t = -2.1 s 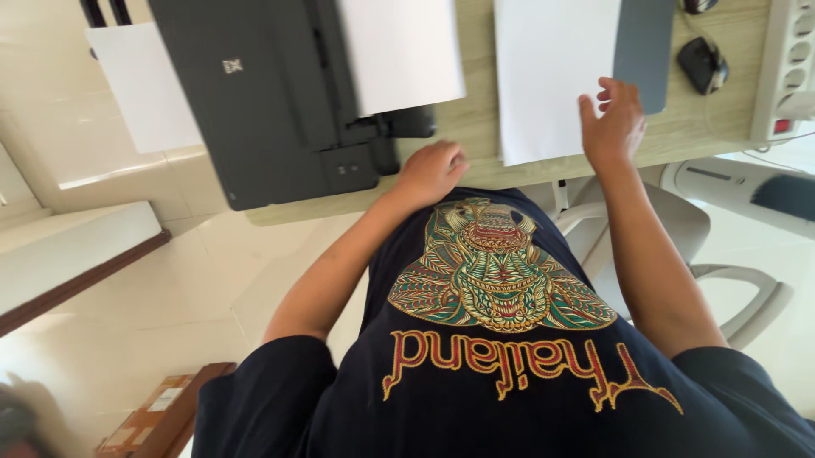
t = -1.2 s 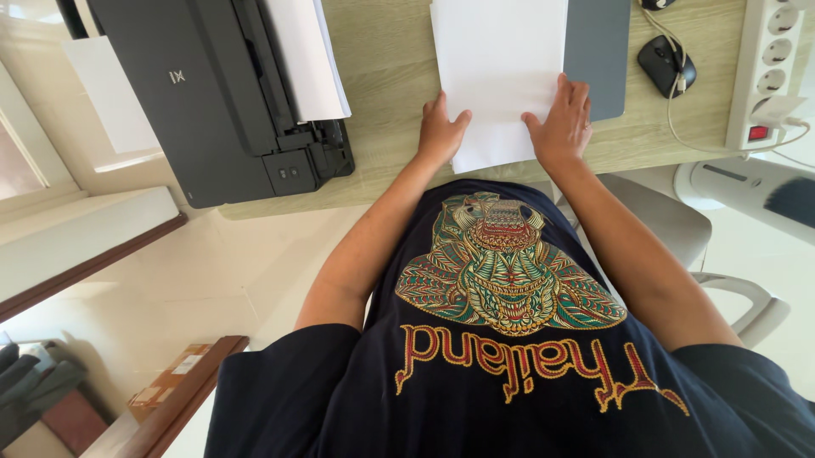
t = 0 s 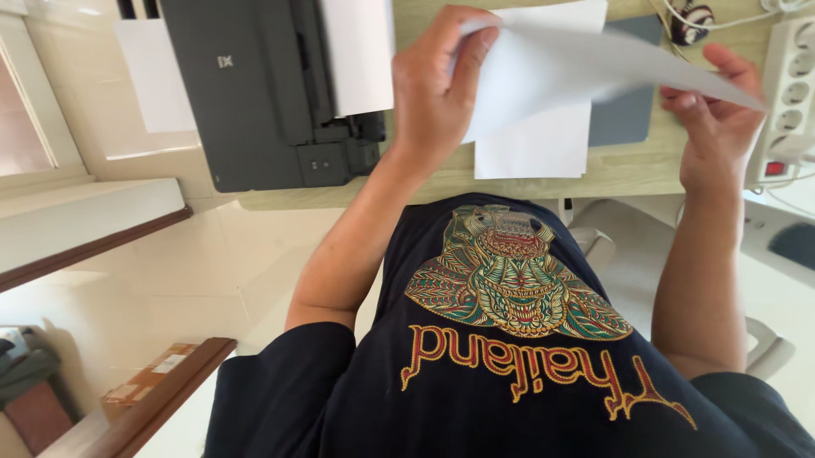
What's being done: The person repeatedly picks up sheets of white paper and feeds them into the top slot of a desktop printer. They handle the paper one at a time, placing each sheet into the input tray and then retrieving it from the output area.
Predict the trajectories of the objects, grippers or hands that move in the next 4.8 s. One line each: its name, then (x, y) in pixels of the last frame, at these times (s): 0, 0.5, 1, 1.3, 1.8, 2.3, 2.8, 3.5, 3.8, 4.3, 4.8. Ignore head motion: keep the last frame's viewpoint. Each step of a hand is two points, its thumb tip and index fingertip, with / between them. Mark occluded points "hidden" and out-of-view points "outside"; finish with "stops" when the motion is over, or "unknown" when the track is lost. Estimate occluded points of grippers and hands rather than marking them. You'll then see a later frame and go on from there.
white paper sheet: (573, 66) (408, 43) (364, 50) (358, 50) (353, 56) (352, 52) (311, 47) (268, 94) stops
white paper sheet: (535, 127) (535, 127) (535, 127) (535, 127) (535, 127) (535, 127) (535, 127) (478, 113) stops
left hand: (493, 27)/(486, 15) (287, 36)/(255, 13) (333, 93)/(321, 26) (338, 92)/(325, 26) (336, 101)/(320, 29) (338, 101)/(320, 28) (309, 77)/(292, 43) (426, 164)/(409, 138) (427, 156)/(414, 135) (426, 154)/(414, 140) (438, 143)/(444, 150)
right hand: (676, 90)/(703, 71) (508, 32)/(522, 5) (392, 64)/(397, 51) (370, 60)/(371, 47) (372, 65)/(378, 18) (344, 58)/(370, 0) (374, 43)/(396, 20) (504, 148)/(531, 129) (497, 151)/(518, 132) (505, 146)/(518, 151) (522, 140)/(547, 133)

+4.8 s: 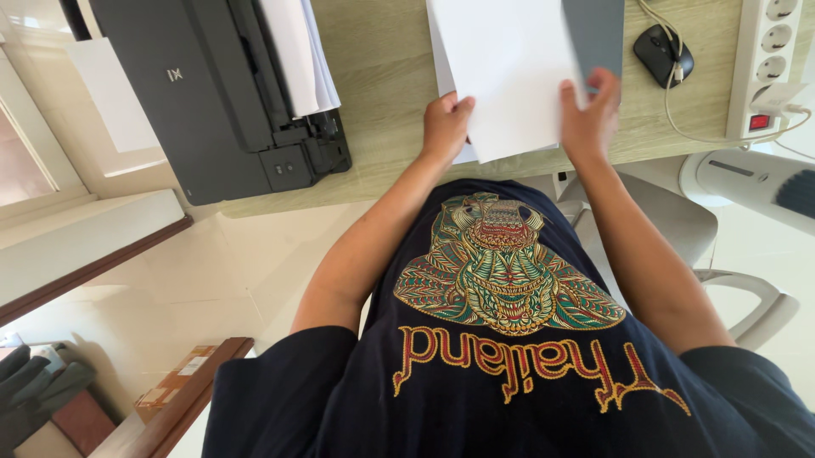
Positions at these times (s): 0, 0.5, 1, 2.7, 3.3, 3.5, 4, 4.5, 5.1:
white paper sheet: (506, 66) (604, 50) (385, 60) (288, 68) (281, 73) stops
white paper sheet: hidden (512, 123) (512, 123) (512, 123) (512, 123) (512, 123) (502, 74) (492, 75) (491, 77)
left hand: (472, 98)/(479, 106) (511, 107)/(514, 102) (183, 153)/(189, 157) (286, 106)/(255, 37) (251, 104)/(233, 84) (314, 169)/(304, 173) (457, 131)/(432, 110) (464, 132)/(431, 104) (464, 130)/(431, 105)
right hand: (567, 84)/(595, 72) (616, 89)/(635, 65) (439, 42)/(460, 25) (279, 45)/(305, 39) (327, 33)/(339, 31) (433, 74)/(440, 77) (530, 122)/(564, 88) (523, 127)/(552, 89) (522, 128)/(554, 88)

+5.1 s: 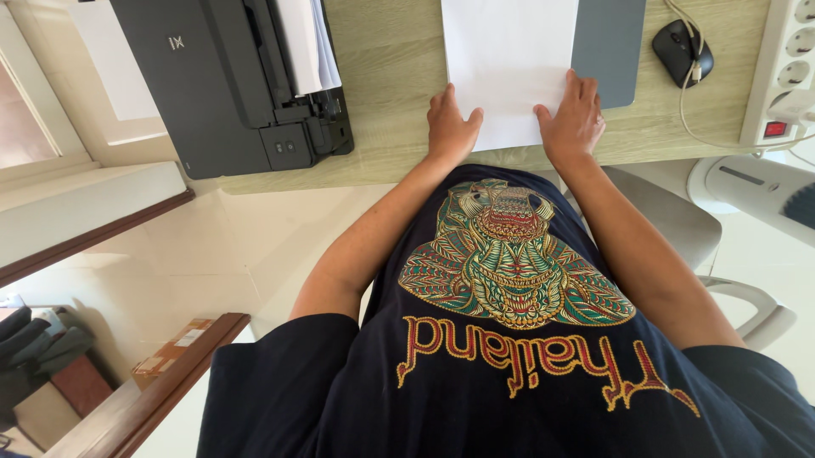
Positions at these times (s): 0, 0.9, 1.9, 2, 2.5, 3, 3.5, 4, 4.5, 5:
white paper sheet: (509, 59) (550, 39) (247, 16) (229, 17) (299, 14) (328, 21) (277, 23) (210, 31) (133, 27) (133, 27)
white paper sheet: hidden (512, 109) (512, 109) (512, 109) (512, 109) (512, 109) (512, 109) (512, 109) (512, 109) (403, 46)
left hand: (479, 111)/(447, 84) (486, 63)/(493, 66) (215, 52)/(186, 17) (240, 53)/(213, 8) (292, 67)/outside (293, 65)/outside (291, 70)/outside (281, 86)/(242, 49) (320, 140)/(312, 131) (371, 115)/(347, 88)
right hand: (537, 113)/(572, 73) (581, 88)/(622, 72) outside (310, 2)/outside outside unknown

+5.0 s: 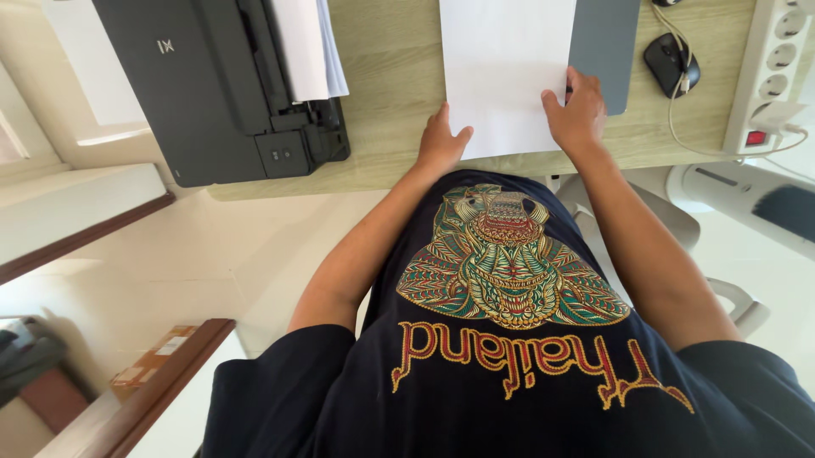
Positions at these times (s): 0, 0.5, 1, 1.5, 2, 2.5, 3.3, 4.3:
white paper sheet: (507, 64) (507, 74) (508, 72) (505, 70) (506, 72) (523, 71) stops
left hand: (472, 131)/(444, 102) (466, 116)/(459, 123) (465, 116)/(460, 124) (463, 114)/(459, 123) (461, 115)/(458, 121) (463, 108)/(449, 108) (477, 116)/(473, 124) (478, 118)/(471, 126)
right hand: (546, 98)/(571, 73) (551, 93)/(565, 102) (554, 94)/(566, 104) (559, 92)/(566, 95) (566, 91)/(573, 92) (571, 91)/(573, 92) (566, 94)/(577, 105) (570, 93)/(582, 92)

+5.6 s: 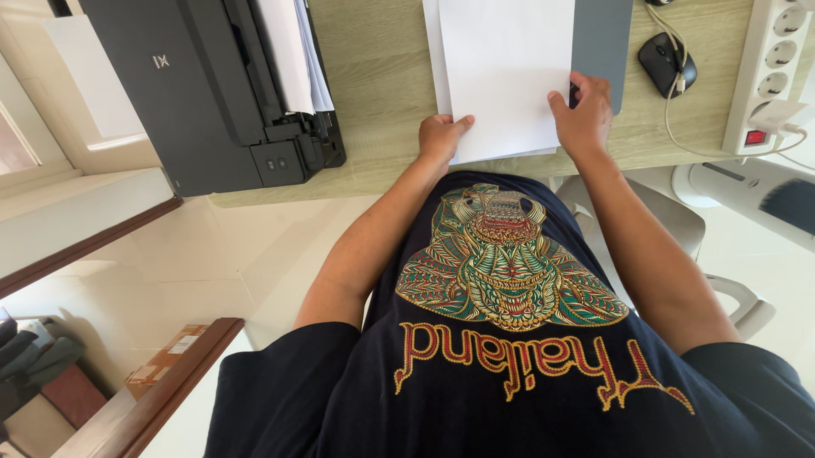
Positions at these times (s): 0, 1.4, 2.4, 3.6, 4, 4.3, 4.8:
white paper sheet: (507, 69) (494, 62) (553, 73) (338, 42) (299, 50) (282, 54) (285, 69)
left hand: (472, 118)/(465, 125) (524, 118)/(515, 114) (550, 115)/(557, 114) (275, 92)/(259, 38) (279, 96)/(258, 40) (275, 96)/(254, 40) (376, 190)/(366, 189)
right hand: (552, 95)/(580, 73) (536, 87)/(543, 78) (590, 112)/(601, 95) unknown

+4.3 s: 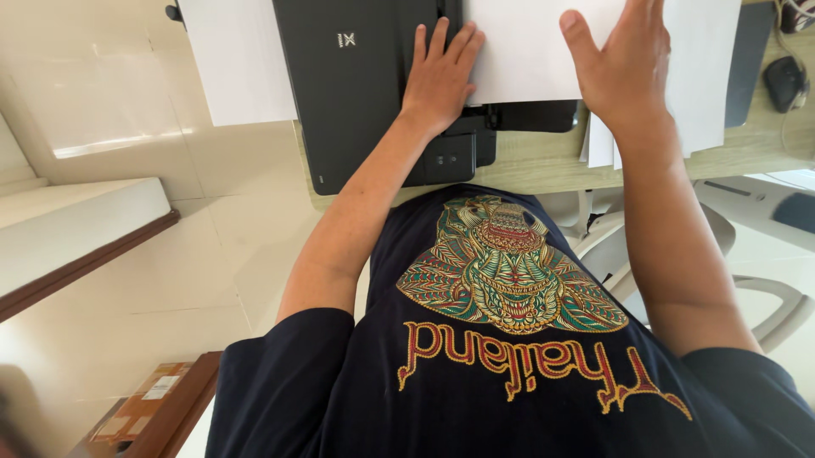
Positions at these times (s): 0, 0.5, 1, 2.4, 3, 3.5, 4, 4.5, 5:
white paper sheet: (694, 70) (694, 70) (659, 82) (789, 69) (641, 18) (569, 32) (554, 46) (550, 50) (462, 44)
left hand: (471, 87)/(479, 30) (568, 180)/(550, 180) (616, 168)/(627, 130) (814, 161)/(807, 144) (477, 48)/(475, 26) (470, 85)/(481, 23) (476, 85)/(481, 22) (486, 80)/(489, 27) (534, 159)/(525, 154)
right hand: (581, 20)/outside (685, 92)/(693, 89) (692, 124)/(720, 112) outside outside unknown

